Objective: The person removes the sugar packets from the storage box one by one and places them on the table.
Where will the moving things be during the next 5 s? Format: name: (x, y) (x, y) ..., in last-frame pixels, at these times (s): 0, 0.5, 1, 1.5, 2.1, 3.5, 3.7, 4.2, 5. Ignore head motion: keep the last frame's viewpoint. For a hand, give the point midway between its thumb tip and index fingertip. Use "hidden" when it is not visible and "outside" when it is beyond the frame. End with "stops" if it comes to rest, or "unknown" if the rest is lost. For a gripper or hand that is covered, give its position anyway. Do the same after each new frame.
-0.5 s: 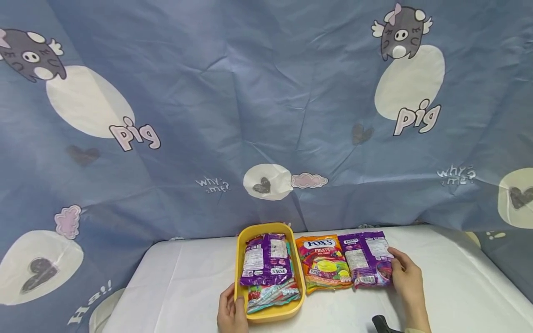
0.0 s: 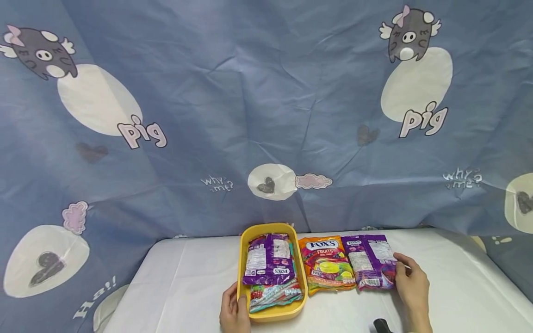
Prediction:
right hand: (393, 258) (393, 260) (391, 250) (375, 241) (354, 239) (315, 240) (309, 242) (292, 253) (276, 258)

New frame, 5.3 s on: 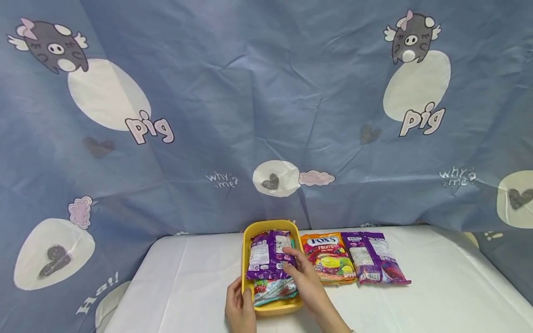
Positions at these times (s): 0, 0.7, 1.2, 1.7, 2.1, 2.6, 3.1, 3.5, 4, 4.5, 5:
right hand: (278, 255) (273, 245) (283, 245) (280, 239) (274, 243) (272, 241) (271, 243) (271, 244) (272, 242) (277, 241) (280, 242)

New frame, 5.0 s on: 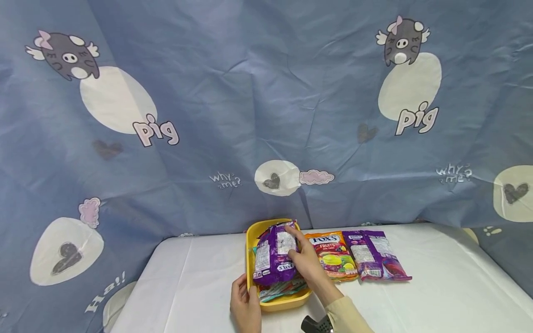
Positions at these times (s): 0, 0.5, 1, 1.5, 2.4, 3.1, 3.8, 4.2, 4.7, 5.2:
purple candy packet: (275, 254) (278, 257) (281, 261) (284, 262) (291, 267) (301, 273) (312, 283) (316, 286) (321, 289) (331, 293)
right hand: (282, 240) (286, 242) (290, 244) (293, 246) (300, 251) (310, 258) (320, 267) (323, 269) (328, 273) (339, 276)

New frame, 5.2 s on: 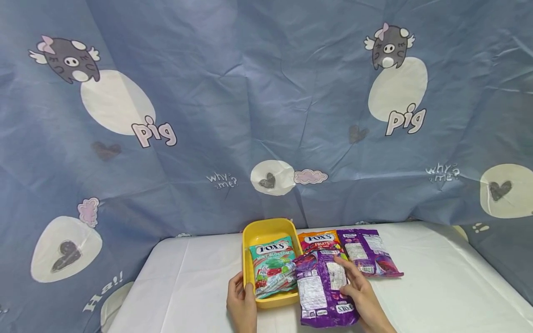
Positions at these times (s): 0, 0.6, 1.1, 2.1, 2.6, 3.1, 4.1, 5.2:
purple candy packet: (325, 289) (333, 290) (339, 292) (340, 301) stops
left hand: (241, 277) (241, 277) (241, 276) (241, 277) (241, 277) (241, 276) (240, 248) (239, 250)
right hand: (332, 272) (339, 274) (346, 276) (345, 287) (346, 291) (347, 291) (358, 279) (312, 258)

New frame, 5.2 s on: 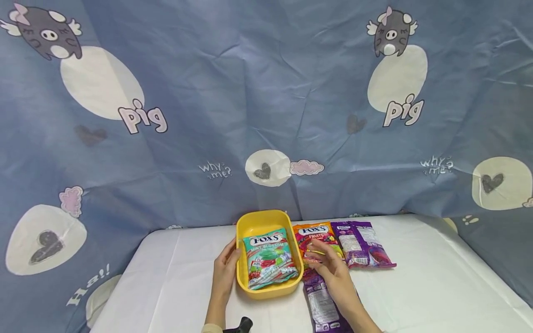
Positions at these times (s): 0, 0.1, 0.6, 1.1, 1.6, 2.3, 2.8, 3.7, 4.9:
right hand: (307, 251) (301, 250) (276, 255) (271, 253) (267, 247) (264, 245) (263, 248) (266, 243) (267, 237)

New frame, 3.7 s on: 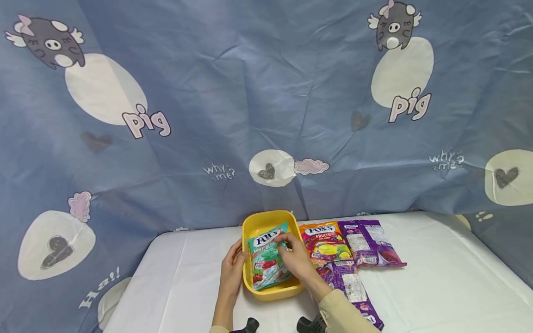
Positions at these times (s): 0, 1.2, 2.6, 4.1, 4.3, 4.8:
teal Fox's mint candy packet: (272, 256) (273, 253) (281, 251) (300, 250) (304, 250) (315, 248)
right hand: (272, 243) (273, 238) (285, 236) (309, 236) (313, 235) (327, 234)

